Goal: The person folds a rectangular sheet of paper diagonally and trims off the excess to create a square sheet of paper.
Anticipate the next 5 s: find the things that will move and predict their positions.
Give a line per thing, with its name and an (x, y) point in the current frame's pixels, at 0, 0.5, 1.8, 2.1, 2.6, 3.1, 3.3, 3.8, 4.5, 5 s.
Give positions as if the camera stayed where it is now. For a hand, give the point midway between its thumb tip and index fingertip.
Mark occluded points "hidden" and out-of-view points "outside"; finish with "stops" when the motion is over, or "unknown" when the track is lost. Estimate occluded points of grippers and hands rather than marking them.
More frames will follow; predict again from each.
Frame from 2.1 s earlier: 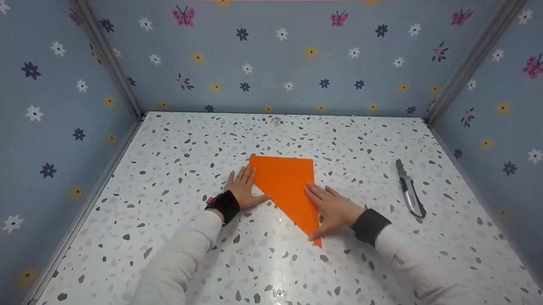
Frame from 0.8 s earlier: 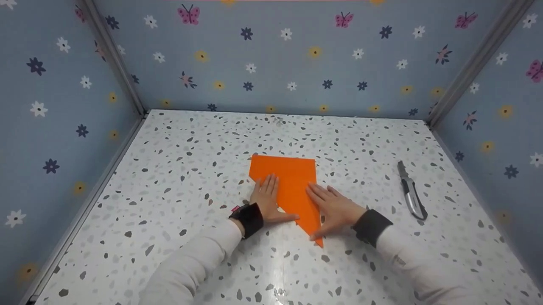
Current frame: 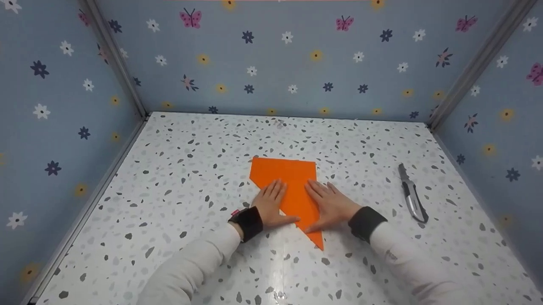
orange sheet of paper: (293, 191) (292, 190) (291, 186) (292, 185) (292, 185) (297, 184) (298, 184) (298, 186) (304, 203) (304, 205)
left hand: (285, 197) (254, 181) (252, 168) (252, 167) (251, 166) (253, 165) (255, 166) (260, 169) (258, 176) (259, 178)

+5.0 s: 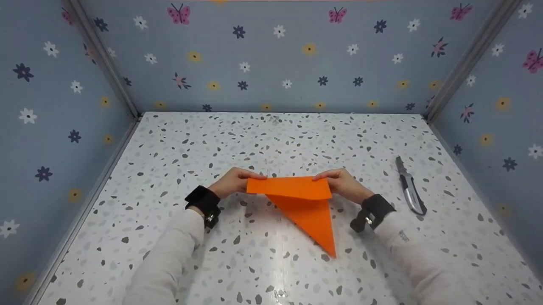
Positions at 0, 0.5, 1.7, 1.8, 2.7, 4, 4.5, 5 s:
left hand: (255, 176) (254, 176) (259, 173) (260, 173) (282, 179) (291, 178) stops
right hand: (310, 176) (312, 173) (308, 177) (308, 177) (305, 177) (299, 173) stops

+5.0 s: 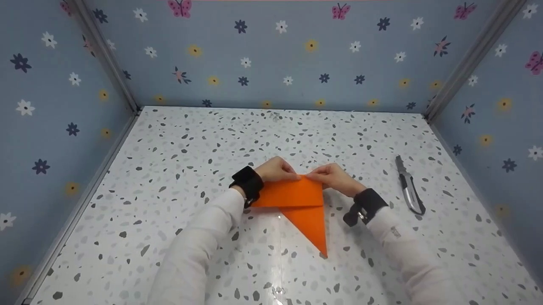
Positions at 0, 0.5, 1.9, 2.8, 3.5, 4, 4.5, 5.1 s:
left hand: (292, 175) (291, 176) (264, 173) (262, 173) (261, 174) (269, 175) (275, 177) (275, 181)

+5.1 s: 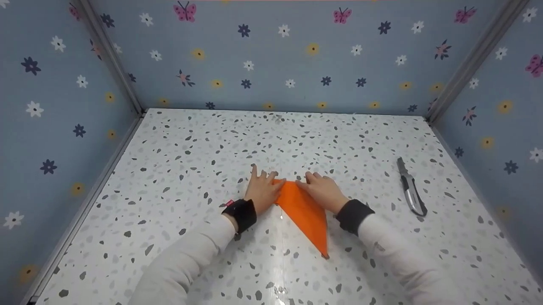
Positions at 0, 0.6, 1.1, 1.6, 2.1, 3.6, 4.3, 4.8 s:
right hand: (297, 182) (310, 185) (306, 191) (307, 192) (306, 193) (311, 191) stops

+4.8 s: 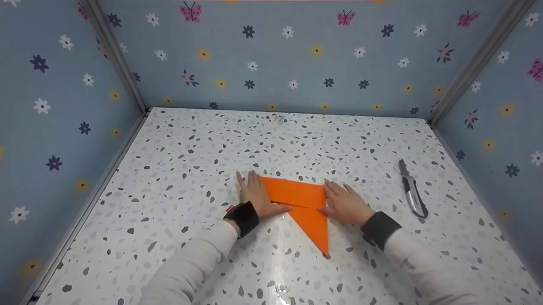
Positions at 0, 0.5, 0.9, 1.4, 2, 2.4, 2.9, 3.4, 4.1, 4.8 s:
orange sheet of paper: (301, 206) (301, 205) (301, 206) (301, 205) (302, 206) (300, 205) (290, 208) (279, 208) (284, 202) (285, 201)

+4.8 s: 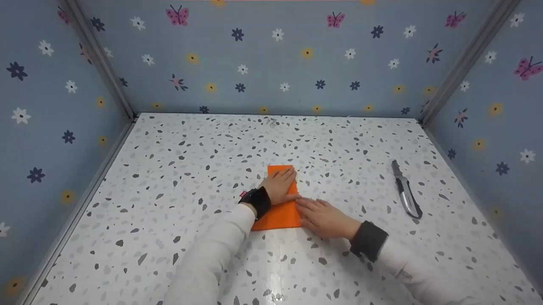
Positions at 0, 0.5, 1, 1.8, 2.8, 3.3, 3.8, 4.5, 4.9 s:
left hand: (292, 180) (292, 178) (290, 174) (289, 173) (275, 188) (276, 187) (275, 188) (279, 194) (280, 193)
right hand: (291, 210) (291, 208) (290, 203) (289, 187) (286, 175) (286, 168) (288, 180) unknown

